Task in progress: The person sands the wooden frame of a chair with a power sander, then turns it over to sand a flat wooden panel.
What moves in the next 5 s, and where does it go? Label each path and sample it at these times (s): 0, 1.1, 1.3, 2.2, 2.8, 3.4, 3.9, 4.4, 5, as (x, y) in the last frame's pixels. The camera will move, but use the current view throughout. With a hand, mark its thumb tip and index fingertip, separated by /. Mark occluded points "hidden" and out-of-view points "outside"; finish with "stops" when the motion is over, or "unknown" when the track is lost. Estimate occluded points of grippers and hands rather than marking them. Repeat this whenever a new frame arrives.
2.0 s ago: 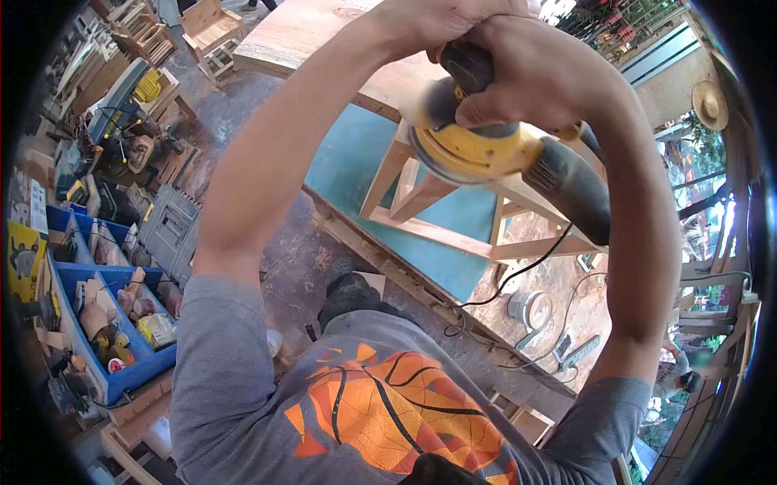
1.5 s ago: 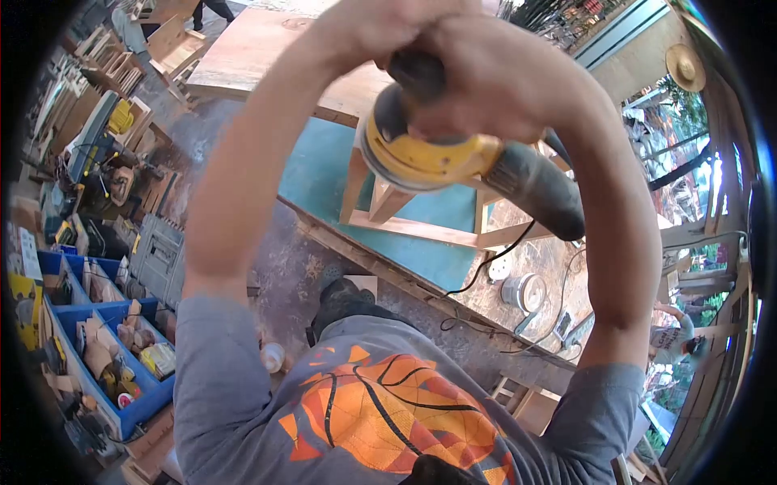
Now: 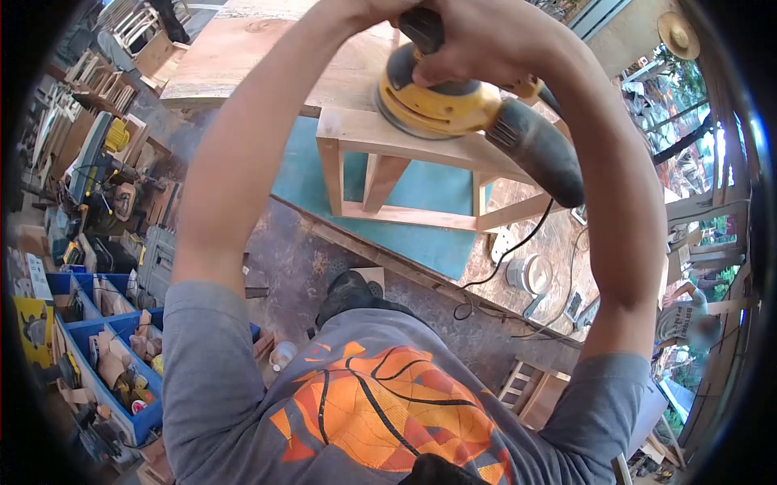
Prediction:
yellow and black orbital sander: (449, 99) (429, 77) (436, 76) (444, 84) (450, 99) (487, 146) (462, 140) (461, 139) (438, 136)
left hand: outside outside outside outside outside (516, 1)/(526, 26) outside/(490, 20) outside/(499, 26) outside/(433, 12)
right hand: (443, 71)/(456, 55) (423, 27)/(412, 25) (433, 33)/(425, 32) (439, 46)/(423, 40) (438, 47)/(417, 36) (489, 118)/(495, 98) (456, 125)/(428, 56) (469, 134)/(444, 59) (433, 116)/(396, 47)

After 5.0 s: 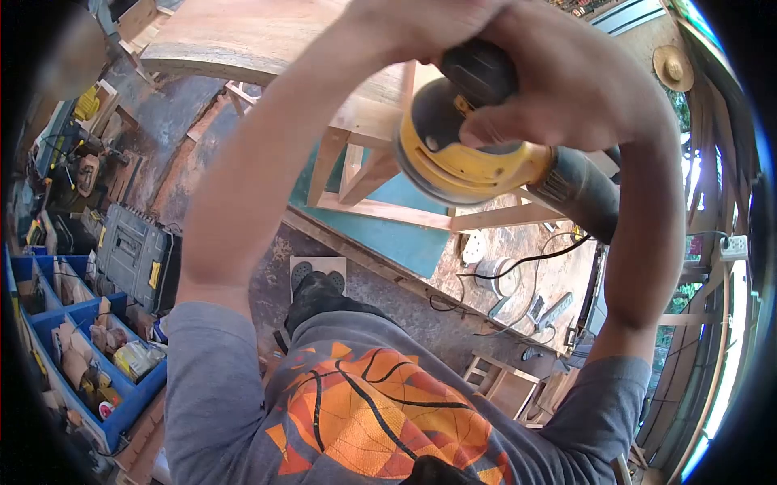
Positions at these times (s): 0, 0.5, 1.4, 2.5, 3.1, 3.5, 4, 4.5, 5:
yellow and black orbital sander: (480, 152) (479, 157) (500, 143) (473, 87) (462, 92) (532, 179) (600, 222) (601, 211) (601, 213)
left hand: outside/(500, 19) (544, 2)/(522, 37) outside/(534, 18) outside outside (569, 28)/(565, 49) (653, 160)/(647, 163) (652, 158)/(645, 168) (654, 165)/(650, 179)
right hand: (479, 129)/(451, 44) (487, 148)/(469, 55) (509, 99)/(509, 79) (484, 45)/(469, 38) (467, 62)/(450, 43) (543, 140)/(528, 112) (602, 195)/(611, 164) (608, 192)/(623, 160) (610, 197)/(622, 182)

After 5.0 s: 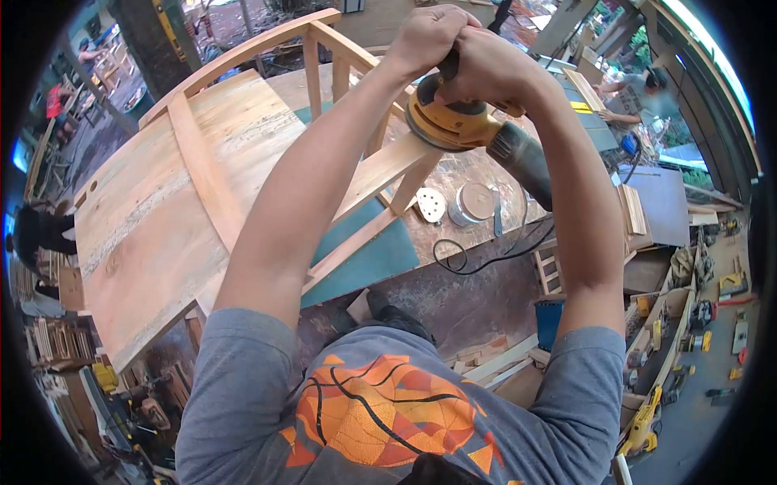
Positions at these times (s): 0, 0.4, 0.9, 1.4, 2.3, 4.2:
yellow and black orbital sander: (459, 119) (468, 102) (472, 110) (464, 89) (453, 86) (399, 130)
left hand: (460, 18)/(475, 31) (458, 9)/(476, 21) (461, 13)/(472, 23) outside/(461, 8) outside/(442, 6) (179, 122)/(163, 110)
right hand: (448, 100)/(452, 67) (454, 80)/(459, 57) (461, 87)/(460, 64) (455, 67)/(458, 49) (450, 62)/(447, 47) (375, 109)/(367, 88)

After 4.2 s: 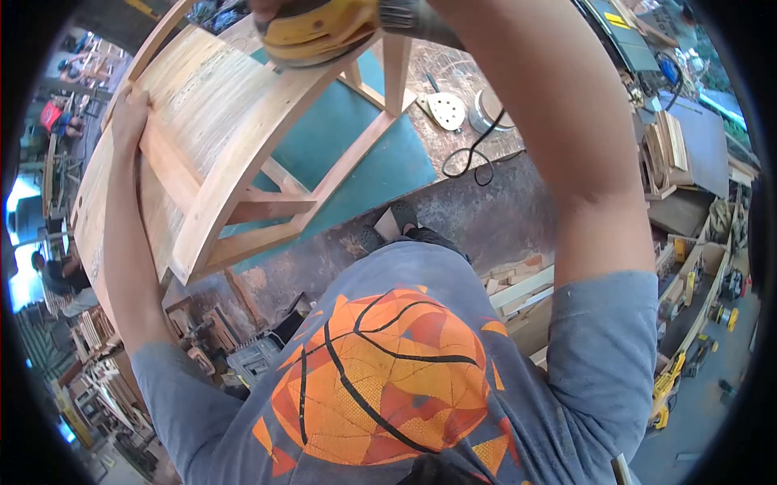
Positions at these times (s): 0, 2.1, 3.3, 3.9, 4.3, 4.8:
yellow and black orbital sander: (330, 22) outside outside outside outside outside
right hand: (279, 6)/outside outside outside outside outside outside

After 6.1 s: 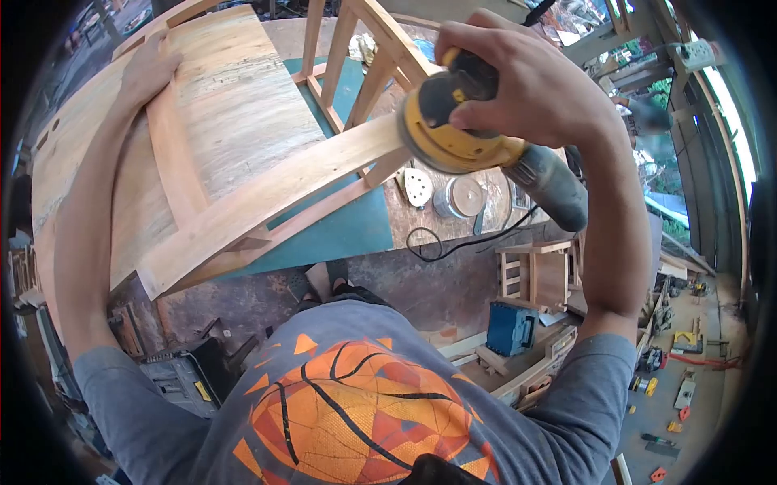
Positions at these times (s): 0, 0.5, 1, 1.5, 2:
yellow and black orbital sander: (467, 131) (463, 137) (455, 138) (512, 110) (505, 120)
right hand: (468, 110)/(442, 49) (462, 118)/(436, 65) (456, 126)/(437, 67) (515, 95)/(512, 52) (502, 103)/(497, 53)

